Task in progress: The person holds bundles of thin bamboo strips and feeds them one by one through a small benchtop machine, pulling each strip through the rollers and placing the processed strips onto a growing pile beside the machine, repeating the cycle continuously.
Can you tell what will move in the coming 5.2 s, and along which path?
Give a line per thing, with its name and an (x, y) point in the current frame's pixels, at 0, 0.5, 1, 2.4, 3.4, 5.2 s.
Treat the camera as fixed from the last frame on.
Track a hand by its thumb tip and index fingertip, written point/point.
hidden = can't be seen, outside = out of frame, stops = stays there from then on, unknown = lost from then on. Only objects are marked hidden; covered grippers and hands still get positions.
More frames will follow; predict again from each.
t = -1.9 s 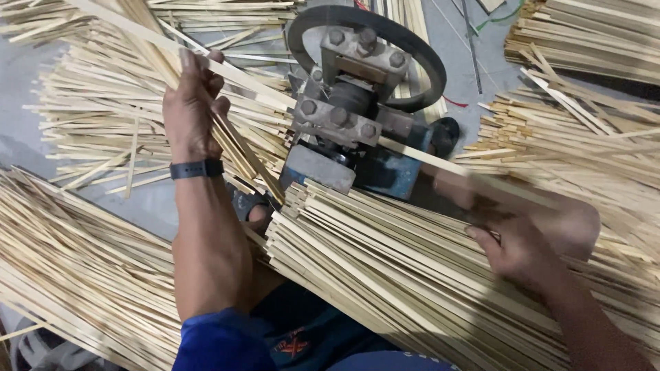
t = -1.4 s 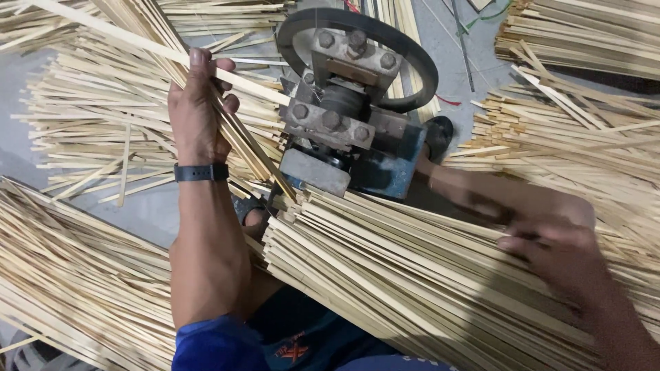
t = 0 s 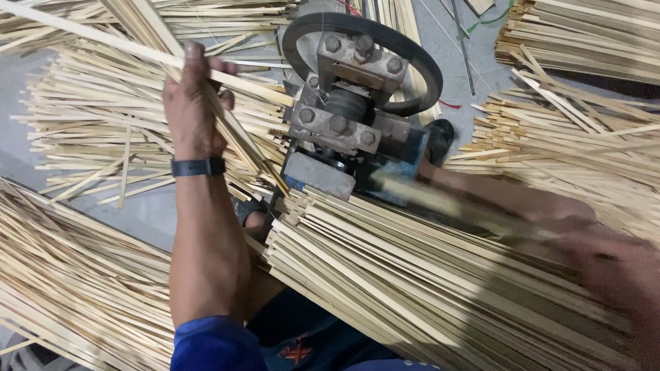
bundle of bamboo strips: (196, 82) (166, 86) (187, 90) (147, 85) (136, 88) (155, 95)
thin bamboo strip: hidden (517, 233) (511, 198) hidden hidden hidden
left hand: (189, 45)/(203, 55) (164, 48)/(182, 72) (204, 55)/(206, 62) (126, 46)/(158, 58) (112, 47)/(144, 54) (155, 55)/(173, 67)
right hand: (559, 247)/(558, 240) (570, 246)/(554, 242) (541, 226)/(549, 212) (530, 225)/(532, 192) (608, 245)/(596, 246) (598, 220)/(596, 224)

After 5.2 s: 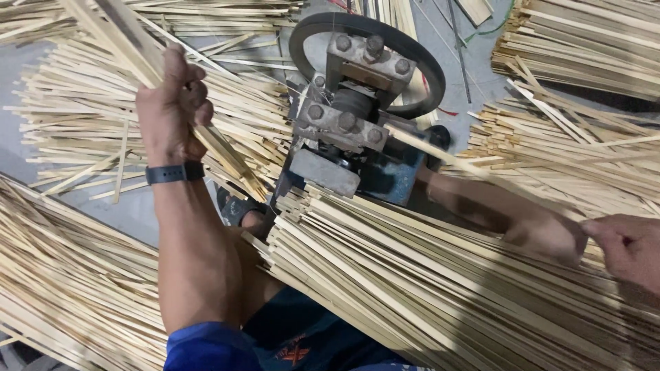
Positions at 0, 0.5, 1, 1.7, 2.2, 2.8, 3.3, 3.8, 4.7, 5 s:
bundle of bamboo strips: (165, 91) (158, 95) (188, 94) (208, 93) (193, 87) (137, 96) (176, 87) (172, 85) (151, 79) (146, 86)
thin bamboo strip: hidden hidden (525, 205) (298, 113) hidden hidden hidden hidden hidden hidden
thin bamboo strip: hidden hidden hidden hidden (492, 191) (294, 107) hidden hidden hidden hidden
thin bamboo strip: hidden hidden hidden hidden hidden hidden (531, 206) (449, 166) hidden hidden
thin bamboo strip: hidden hidden hidden hidden hidden hidden hidden hidden (533, 235) (528, 197)
left hand: (169, 51)/(184, 64) (162, 63)/(177, 84) (211, 65)/(207, 74) (222, 57)/(227, 60) (185, 43)/(206, 60) (124, 61)/(145, 62) (173, 43)/(190, 49) (175, 44)/(177, 49) (146, 40)/(167, 39) (135, 41)/(152, 47)

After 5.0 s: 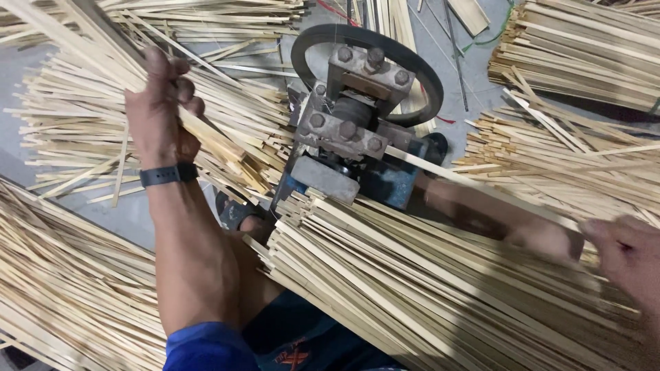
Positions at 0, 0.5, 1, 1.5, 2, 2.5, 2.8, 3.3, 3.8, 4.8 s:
bundle of bamboo strips: (155, 91) (208, 90) (173, 82) (182, 85) (205, 83) (156, 81) (175, 84) (205, 86) (191, 80) (204, 84)
thin bamboo strip: (526, 206) (304, 108) hidden hidden hidden hidden hidden hidden hidden hidden
thin bamboo strip: hidden hidden (518, 207) (399, 152) (216, 55) hidden hidden hidden hidden hidden
thin bamboo strip: hidden hidden hidden hidden hidden (561, 224) (486, 188) (304, 107) hidden hidden
left hand: (147, 48)/(162, 53) (225, 48)/(226, 54) (173, 39)/(184, 46) (195, 47)/(190, 50) (225, 44)/(223, 43) (146, 42)/(164, 54) (194, 51)/(189, 44) (225, 52)/(222, 50) (196, 41)/(206, 50) (219, 43)/(223, 50)
right hand: (592, 234)/(591, 237) (494, 247)/(493, 240) (584, 233)/(583, 225) (507, 238)/(513, 219) (527, 248)/(525, 244) (609, 249)/(603, 247) (551, 225)/(550, 215) (500, 242)/(504, 230) (562, 230)/(562, 217) (560, 245)/(554, 243)

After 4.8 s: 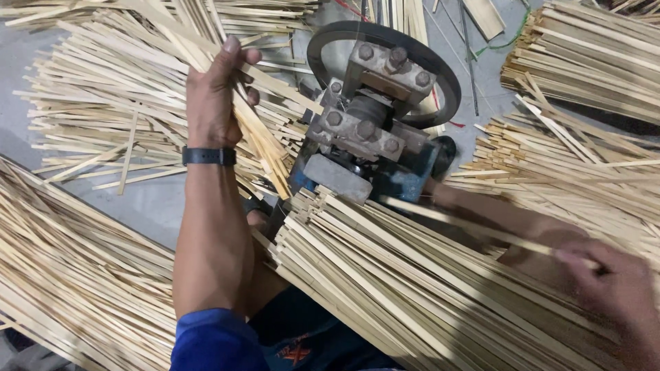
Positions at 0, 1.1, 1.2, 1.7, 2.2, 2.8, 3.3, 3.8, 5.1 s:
bundle of bamboo strips: (217, 80) (221, 79) (218, 77) (179, 61) (180, 76) (210, 77) (206, 81) (213, 90) (205, 77)
thin bamboo strip: hidden hidden hidden hidden (455, 176) (460, 187) (452, 177) (436, 176) hidden
left hand: (233, 40)/(237, 46) (242, 41)/(240, 45) (237, 40)/(239, 47) (181, 21)/(198, 31) (194, 47)/(194, 48) (239, 57)/(228, 51) (235, 61)/(221, 55) (234, 60)/(238, 59) (217, 33)/(222, 46)
right hand: (565, 256)/(560, 254) (504, 258)/(502, 261) (503, 257)/(503, 259) (531, 271)/(527, 255) (518, 210)/(516, 203) (528, 218)/(525, 217) (508, 220)/(516, 232) (477, 196)/(484, 192) (603, 251)/(596, 250)

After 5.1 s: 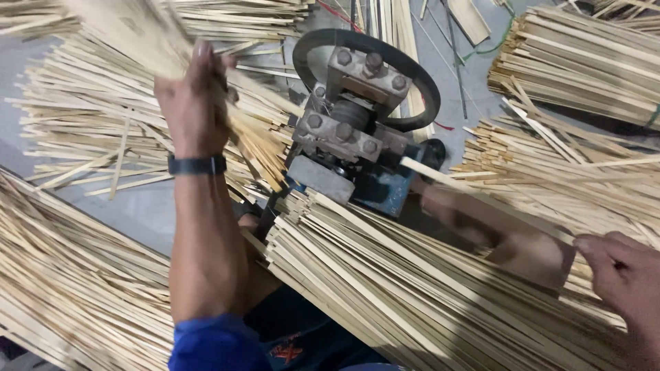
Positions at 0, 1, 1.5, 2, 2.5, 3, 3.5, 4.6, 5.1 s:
bundle of bamboo strips: (194, 82) (198, 95) (193, 72) (97, 97) (177, 93) (190, 71) (99, 83) (176, 86) (189, 89)
thin bamboo strip: (536, 223) (233, 74) hidden hidden hidden hidden hidden hidden hidden
thin bamboo strip: hidden hidden (541, 235) (424, 174) (261, 89) hidden hidden hidden hidden
thin bamboo strip: hidden hidden hidden hidden hidden hidden hidden (519, 251) (461, 189)
left hand: (205, 40)/(210, 52) (222, 67)/(215, 60) (210, 35)/(213, 40) (92, 61)/(105, 64) (196, 67)/(189, 59) (198, 37)/(207, 38) (97, 37)/(120, 50) (179, 57)/(191, 60) (211, 64)/(209, 65)
right hand: (584, 245)/(578, 245) (470, 260)/(473, 251) (575, 261)/(566, 253) (459, 186)/(454, 177) (474, 258)/(476, 245) (522, 251)/(517, 242) (479, 201)/(474, 198) (546, 263)/(550, 255) (493, 220)/(502, 197)

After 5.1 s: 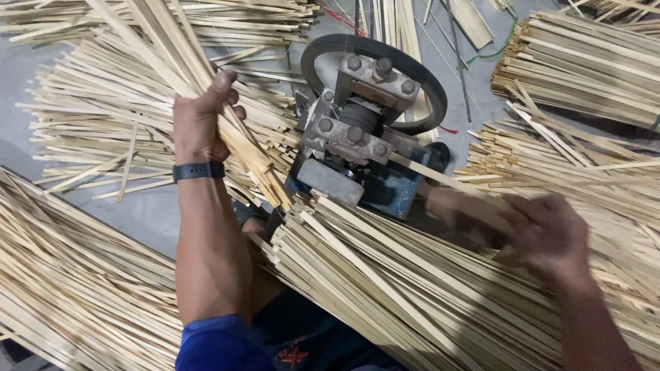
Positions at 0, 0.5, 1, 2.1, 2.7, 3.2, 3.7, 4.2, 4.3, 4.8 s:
bundle of bamboo strips: (204, 95) (219, 92) (191, 88) (212, 96) (204, 90) (202, 68) (114, 132) (203, 80) (176, 73) (478, 143)
thin bamboo strip: (469, 191) (301, 111) hidden hidden hidden hidden hidden hidden hidden hidden
thin bamboo strip: hidden hidden hidden (422, 169) (210, 65) hidden hidden hidden hidden hidden
thin bamboo strip: hidden hidden hidden hidden hidden (505, 202) (418, 168) (238, 72) hidden hidden
left hand: (226, 71)/(223, 71) (240, 68)/(235, 61) (191, 59)/(203, 65) (234, 72)/(235, 72) (219, 62)/(220, 60) (218, 39)/(216, 37) (112, 113)/(127, 101) (220, 55)/(223, 53) (184, 43)/(197, 46) (435, 250)/(452, 219)
right hand: (502, 221)/(511, 198) (501, 265)/(498, 257) (592, 255)/(586, 250) (531, 248)/(541, 218) (509, 266)/(505, 265) (566, 233)/(553, 218) (475, 209)/(475, 193) (479, 262)/(494, 260) (482, 259)/(492, 250) outside

